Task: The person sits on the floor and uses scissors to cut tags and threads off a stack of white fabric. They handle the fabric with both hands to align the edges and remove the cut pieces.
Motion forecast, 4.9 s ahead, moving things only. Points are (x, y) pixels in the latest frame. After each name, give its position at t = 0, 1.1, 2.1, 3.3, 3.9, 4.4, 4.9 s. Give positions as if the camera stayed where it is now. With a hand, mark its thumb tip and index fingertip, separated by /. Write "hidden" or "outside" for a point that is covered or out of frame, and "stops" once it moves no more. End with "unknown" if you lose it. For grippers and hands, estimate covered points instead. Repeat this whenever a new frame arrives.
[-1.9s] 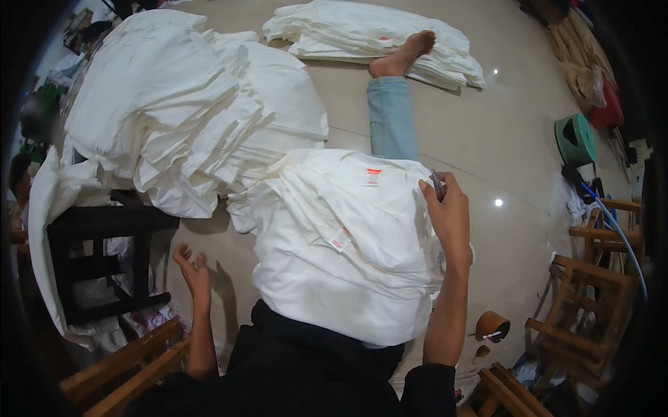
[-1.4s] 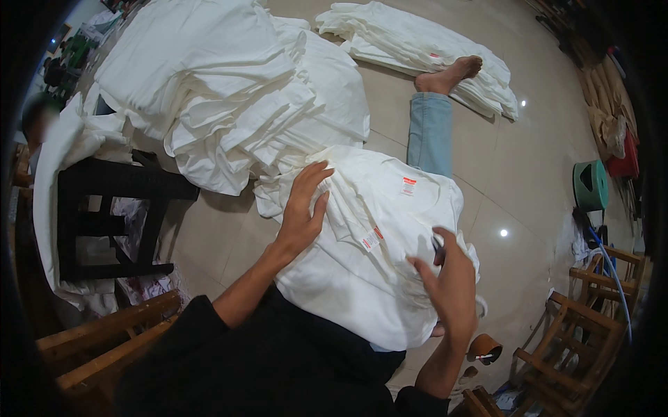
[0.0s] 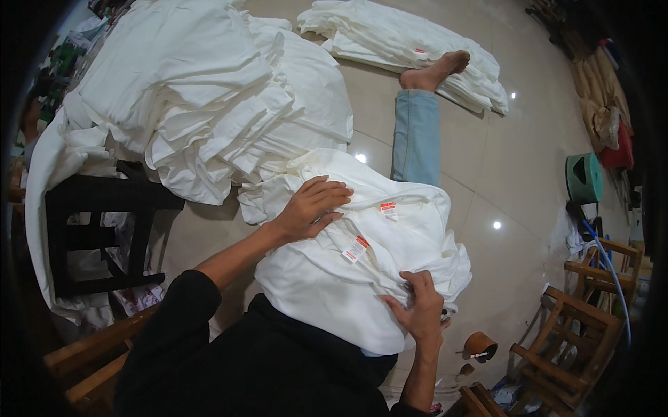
scissors with grey and black handles: (430, 301) (450, 264) (478, 275) (346, 259) (357, 254) (347, 263) (338, 257)
left hand: (339, 221)/(349, 200) (342, 228)/(349, 211) (318, 215)/(336, 204) (315, 246)/(322, 233) (321, 246)/(324, 233) (330, 235)/(326, 230) (328, 228)/(325, 229)
right hand: (390, 294)/(405, 275) (415, 266)/(443, 244) (470, 256)/(473, 252) (333, 249)/(343, 262) (350, 239)/(354, 253) (342, 250)/(348, 265) (331, 246)/(336, 258)

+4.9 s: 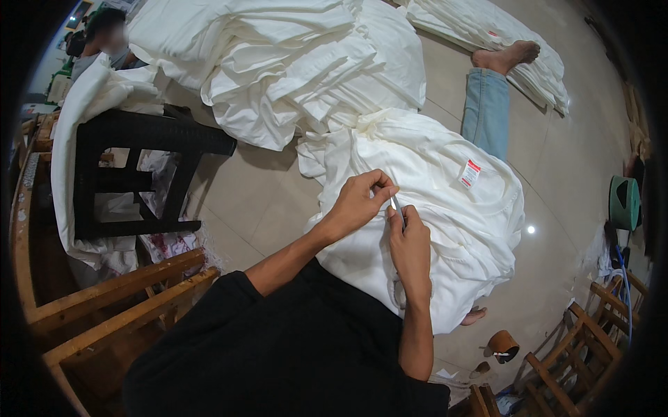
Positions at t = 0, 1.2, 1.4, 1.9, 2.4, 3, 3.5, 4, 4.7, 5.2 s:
scissors with grey and black handles: (402, 222) (466, 175) (424, 234) (426, 216) (423, 220) (414, 214) (413, 217) (504, 239) (437, 233) (440, 203)
left hand: (395, 190)/(390, 191) (407, 157)/(424, 146) (382, 195)/(402, 183) (404, 202)/(403, 184) (402, 199)/(400, 193) (401, 180)/(396, 182) (390, 170)/(391, 174) (268, 204)/(266, 186) (392, 193)/(403, 188) (411, 174)/(408, 171)
right hand: (397, 208)/(399, 223) (459, 174)/(465, 174) (415, 229)/(423, 229) (426, 189)/(420, 209) (415, 203)/(418, 216) (405, 206)/(412, 217) (410, 206)/(412, 219) (495, 221)/(496, 221) (427, 228)/(433, 216) (431, 189)/(434, 207)

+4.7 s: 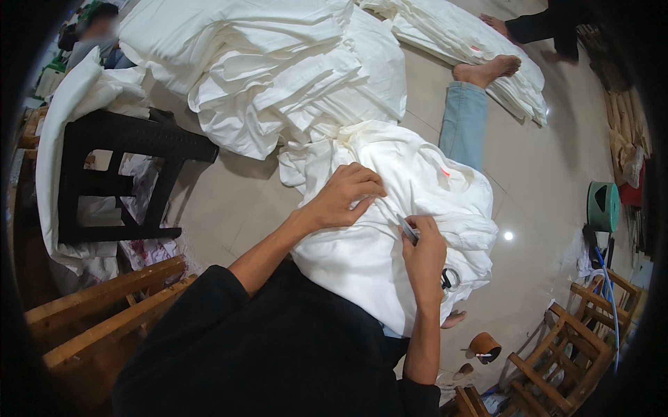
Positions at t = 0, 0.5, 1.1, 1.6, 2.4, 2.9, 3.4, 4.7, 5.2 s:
scissors with grey and black handles: (415, 239) (418, 210) (415, 211) (412, 200) (419, 210) (417, 204) (424, 203) (480, 214) (428, 236)
left hand: (372, 201)/(382, 196) (390, 183)/(387, 180) (394, 176)/(385, 179) (394, 177)/(386, 180) (394, 176)/(388, 178) (394, 177)/(387, 179) (398, 188)/(399, 181) (235, 192)/(228, 178) (399, 157)/(405, 130)
right hand: (406, 234)/(411, 222) (409, 197)/(412, 214) (404, 199)/(410, 211) (399, 189)/(403, 192) (408, 187)/(407, 194) (403, 181)/(406, 189) (418, 173)/(416, 186) (460, 200)/(476, 186) (416, 226)/(424, 224)

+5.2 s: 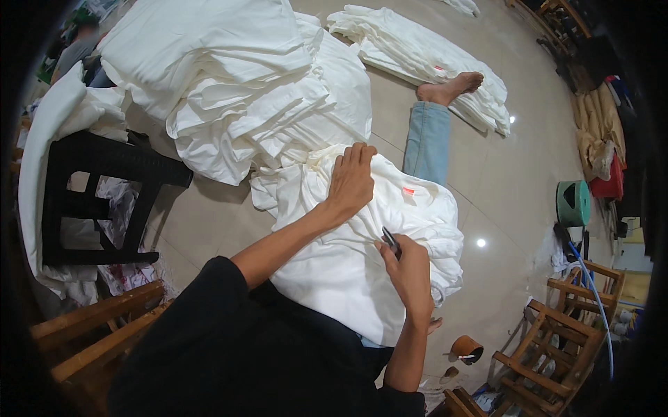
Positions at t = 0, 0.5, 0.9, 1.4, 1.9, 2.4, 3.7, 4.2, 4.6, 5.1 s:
scissors with grey and black handles: (398, 251) (391, 212) (389, 228) (389, 231) (389, 223) (387, 223) (383, 227) (382, 237) (368, 237) (365, 231)
left hand: (368, 179)/(373, 154) (346, 210)/(355, 188) (357, 199)/(360, 181) (352, 208)/(362, 184) (351, 208)/(357, 185) (356, 205)/(359, 187) (364, 203)/(360, 198) (356, 194)/(358, 195) (357, 197)/(362, 197) (357, 199)/(362, 201)
right hand: (386, 243)/(393, 241) (377, 192)/(379, 198) (391, 195)/(386, 200) (389, 200)/(388, 204) (389, 194)/(389, 204) (389, 192)/(388, 202) (378, 204)/(376, 210) (396, 207)/(382, 213) (362, 213)/(362, 228) (366, 206)/(357, 221)

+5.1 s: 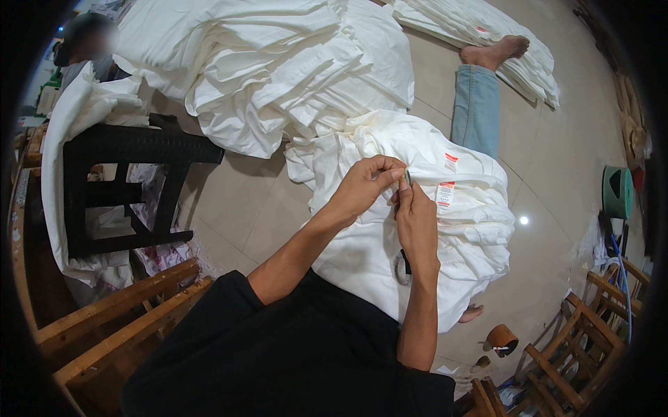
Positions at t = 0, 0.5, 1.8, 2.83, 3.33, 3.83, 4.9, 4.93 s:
scissors with grey and black handles: (408, 208) (442, 231) (436, 283) (425, 276) (436, 261) (465, 266) (477, 252) (476, 249)
left hand: (400, 171)/(405, 173) (246, 183)/(255, 177) (427, 162)/(418, 163) (424, 163)/(420, 165) (424, 230)/(417, 237) (237, 223)/(233, 208) (397, 145)/(392, 143) (396, 151)/(392, 148)
right hand: (409, 180)/(400, 197) (448, 192)/(433, 205) (435, 258)/(433, 254) (428, 246)/(418, 246) (431, 237)/(429, 248) (463, 242)/(463, 242) (466, 237)/(474, 230) (465, 237)/(474, 228)

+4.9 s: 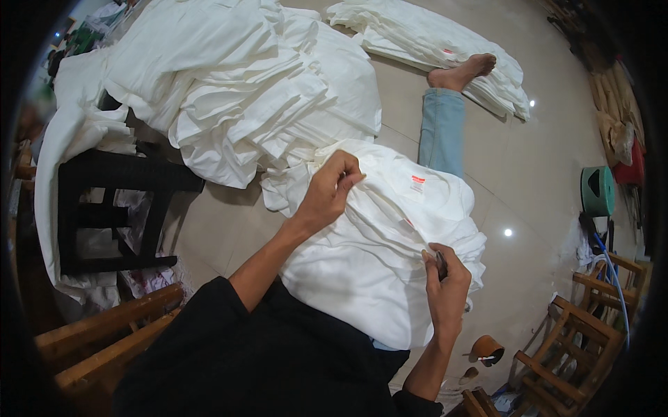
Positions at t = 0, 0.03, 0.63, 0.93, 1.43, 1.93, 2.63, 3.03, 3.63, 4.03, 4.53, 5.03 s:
scissors with grey and black handles: (443, 268) (441, 266) (440, 272) (436, 271) (430, 273) (429, 281) (391, 225) (386, 219) (387, 219) (385, 219) (439, 253) (475, 295)
left hand: (359, 173)/(354, 172) (359, 179)/(355, 176) (401, 145)/(395, 147) (393, 125)/(386, 131) (392, 147)/(389, 147) (384, 141)/(377, 140) (360, 210)/(354, 206) (361, 208)/(356, 207) (361, 209)/(357, 207) (361, 210)/(357, 209) (281, 247)/(283, 247) (279, 236)/(268, 203)
right hand: (430, 255)/(438, 248) (429, 254)/(437, 246) (424, 260)/(430, 249) (419, 260)/(426, 250) (413, 264)/(420, 252) (411, 270)/(419, 258) (381, 214)/(389, 223) (376, 213)/(384, 218) (377, 213)/(386, 218) (374, 209)/(383, 217) (434, 242)/(432, 250) (475, 282)/(474, 281)

